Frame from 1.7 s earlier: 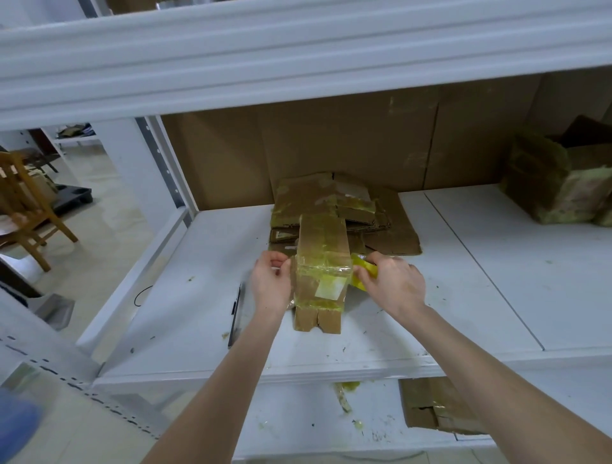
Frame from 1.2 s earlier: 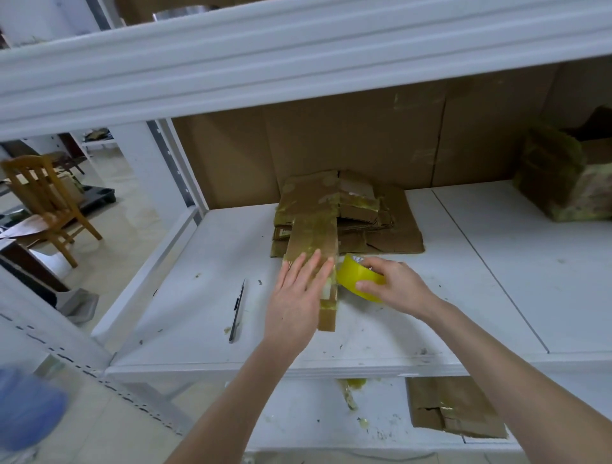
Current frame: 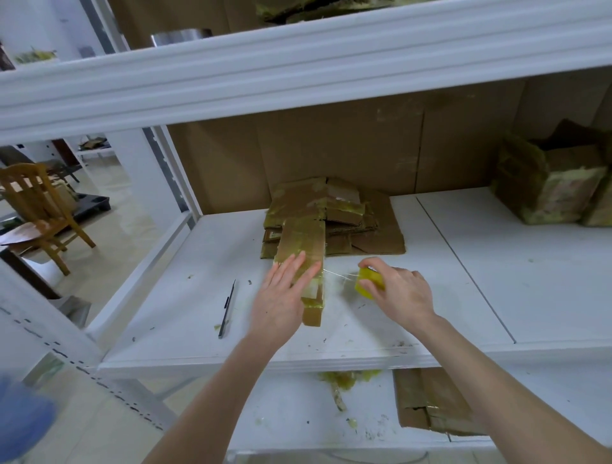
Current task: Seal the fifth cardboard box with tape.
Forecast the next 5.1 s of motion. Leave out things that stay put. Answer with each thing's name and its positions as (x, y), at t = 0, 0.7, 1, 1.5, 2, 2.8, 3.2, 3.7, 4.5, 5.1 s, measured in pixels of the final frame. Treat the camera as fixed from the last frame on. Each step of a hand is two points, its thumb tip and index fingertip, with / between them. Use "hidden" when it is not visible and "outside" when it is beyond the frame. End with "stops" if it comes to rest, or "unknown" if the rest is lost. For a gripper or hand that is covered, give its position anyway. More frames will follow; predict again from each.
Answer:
yellow tape roll: (370, 282) (368, 281) (368, 277) (365, 277) (364, 277) (366, 278) (374, 287) (366, 278) (381, 270) (381, 268)
slim black and silver knife: (227, 309) (231, 289) (241, 273) (346, 271) (344, 274) (350, 276) (345, 270) (314, 254) (265, 231) (220, 301)
left hand: (291, 303)/(315, 263) (214, 306)/(217, 310) (234, 285)/(233, 278) (324, 293)/(339, 259) (319, 305)/(336, 265) (327, 291)/(342, 277) (323, 290)/(346, 262) (326, 294)/(339, 284) (252, 267)/(258, 231) (264, 251)/(269, 241)
right hand: (362, 272)/(362, 259) (357, 271)/(361, 260) (358, 267)/(361, 259) (363, 258)/(363, 258) (366, 256)/(364, 263) (368, 258)/(362, 264) (373, 259)/(368, 267) (370, 257)/(365, 264) (383, 239)/(382, 237) (376, 243)/(374, 241)

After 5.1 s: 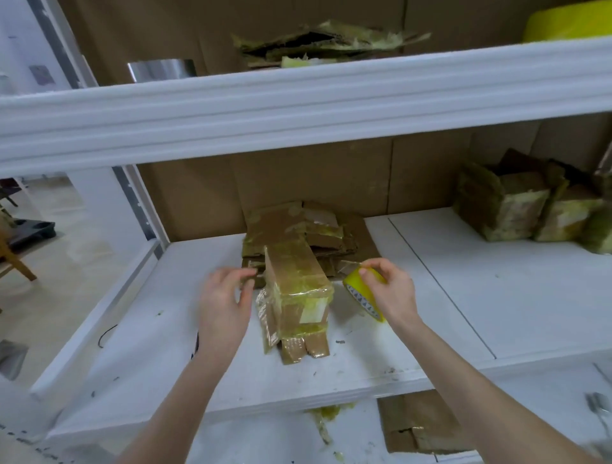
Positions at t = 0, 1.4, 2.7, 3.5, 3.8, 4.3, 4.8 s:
small taped cardboard box with label: (298, 293) (298, 293) (284, 287) (279, 299) (277, 290) (261, 312) (311, 304)
yellow tape roll: (365, 292) (386, 296) (409, 304) stops
left hand: (248, 283)/(254, 272) (390, 273)/(393, 268) (277, 298)/(253, 273) (269, 304)/(257, 288) (275, 279)/(248, 261) (285, 301)/(258, 254) (270, 286)/(312, 262)
right hand: (362, 269)/(360, 266) (402, 273)/(397, 262) (292, 298)/(314, 270) (301, 306)/(307, 281) (292, 299)/(311, 273) (308, 313)/(315, 302) (342, 264)/(338, 252)

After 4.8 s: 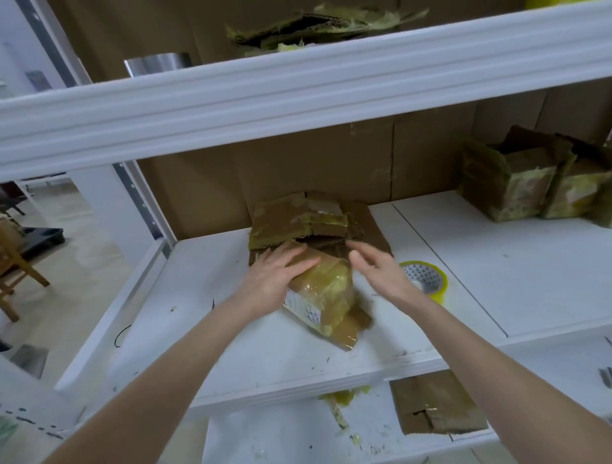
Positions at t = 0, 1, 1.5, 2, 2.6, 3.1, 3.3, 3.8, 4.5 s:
small taped cardboard box with label: (320, 292) (304, 284) (308, 277) (312, 282) (306, 290) stops
yellow tape roll: (422, 283) (422, 283) (422, 283) (384, 270) (346, 255) (349, 279) (371, 276) (374, 269) (356, 286)
left hand: (279, 277)/(319, 251) (284, 277)/(292, 255) (310, 291)/(312, 270) (309, 287)/(311, 267) (318, 237)/(321, 242) (249, 273)/(253, 280) (218, 290)/(222, 295) (238, 298)/(242, 302) (280, 283)/(260, 266)
right hand: (349, 252)/(344, 240) (310, 298)/(314, 272) (317, 290)/(318, 259) (379, 276)/(386, 261) (337, 257)/(351, 260) (349, 285)/(354, 284) (354, 272)/(364, 274) (358, 269)/(367, 262) (345, 279)/(352, 272)

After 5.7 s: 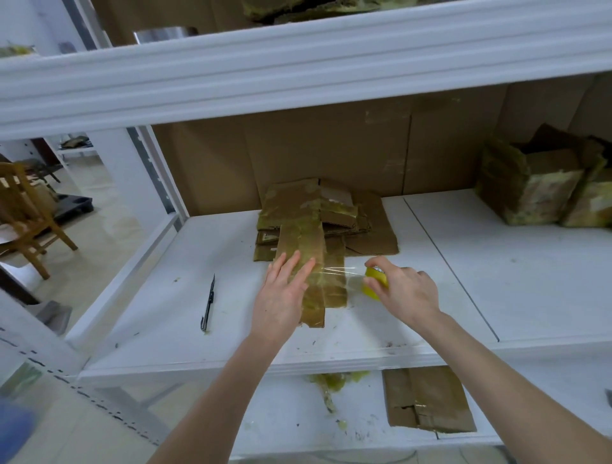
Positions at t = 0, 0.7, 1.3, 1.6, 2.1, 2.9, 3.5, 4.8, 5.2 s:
yellow tape roll: (376, 282) (362, 280) (365, 280) (365, 278) (367, 279) (382, 284) (375, 280) (404, 276) (407, 269)
slim black and silver knife: (208, 303) (209, 293) (313, 284) (336, 273) (340, 273) (338, 278) (235, 256) (204, 305) (204, 305)
left hand: (301, 285)/(309, 261) (209, 303)/(198, 307) (296, 293)/(303, 284) (312, 302)/(322, 263) (316, 306)/(324, 262) (311, 303)/(323, 288) (222, 273)/(226, 256) (386, 250)/(382, 234) (390, 248)/(386, 251)
right hand: (367, 268)/(369, 256) (351, 267)/(355, 260) (357, 259)/(359, 263) (360, 257)/(362, 266) (363, 256)/(362, 264) (372, 254)/(372, 265) (371, 249)/(368, 252) (402, 250)/(399, 251) (402, 251)/(401, 247)

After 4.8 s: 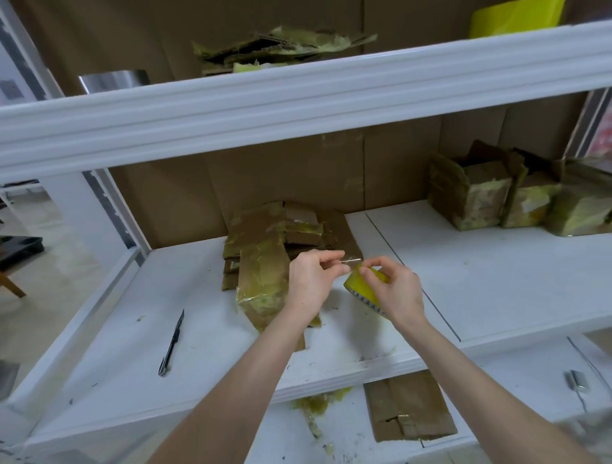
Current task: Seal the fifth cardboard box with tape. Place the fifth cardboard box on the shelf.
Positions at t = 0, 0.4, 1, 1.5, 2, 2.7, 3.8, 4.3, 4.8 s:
small taped cardboard box with label: (265, 287) (265, 287) (265, 287) (264, 293) (268, 293) (264, 293) (378, 216) outside outside
yellow tape roll: (368, 289) (369, 282) (394, 292) (381, 294) stops
left hand: (348, 266)/(343, 251) (352, 264)/(349, 267) (218, 305)/(224, 287) (268, 300)/(246, 272) (251, 302)/(241, 278) (245, 284)/(262, 294) (339, 251)/(355, 219) (611, 203)/(573, 177) outside
right hand: (363, 265)/(360, 266) (363, 266)/(362, 262) (344, 292)/(344, 283) (274, 303)/(287, 267) (285, 298)/(297, 275) (282, 277)/(282, 295) (429, 198)/(402, 225) outside outside

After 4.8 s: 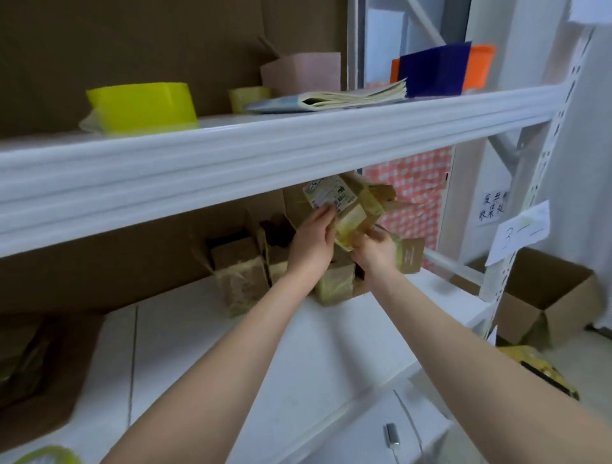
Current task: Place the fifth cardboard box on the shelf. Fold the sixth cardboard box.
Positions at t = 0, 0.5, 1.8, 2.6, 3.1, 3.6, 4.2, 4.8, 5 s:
small taped cardboard box with label: (339, 206) (340, 222) (337, 216) stops
larger foldable brown cardboard box: (19, 344) (19, 344) (19, 344) outside (6, 356) (6, 363) outside outside outside
left hand: (331, 226)/(332, 203) (334, 234)/(339, 211) (83, 441)/(68, 394) outside outside outside outside outside outside
right hand: (346, 235)/(352, 231) (357, 245)/(356, 243) (137, 408)/(131, 367) outside outside outside outside outside outside

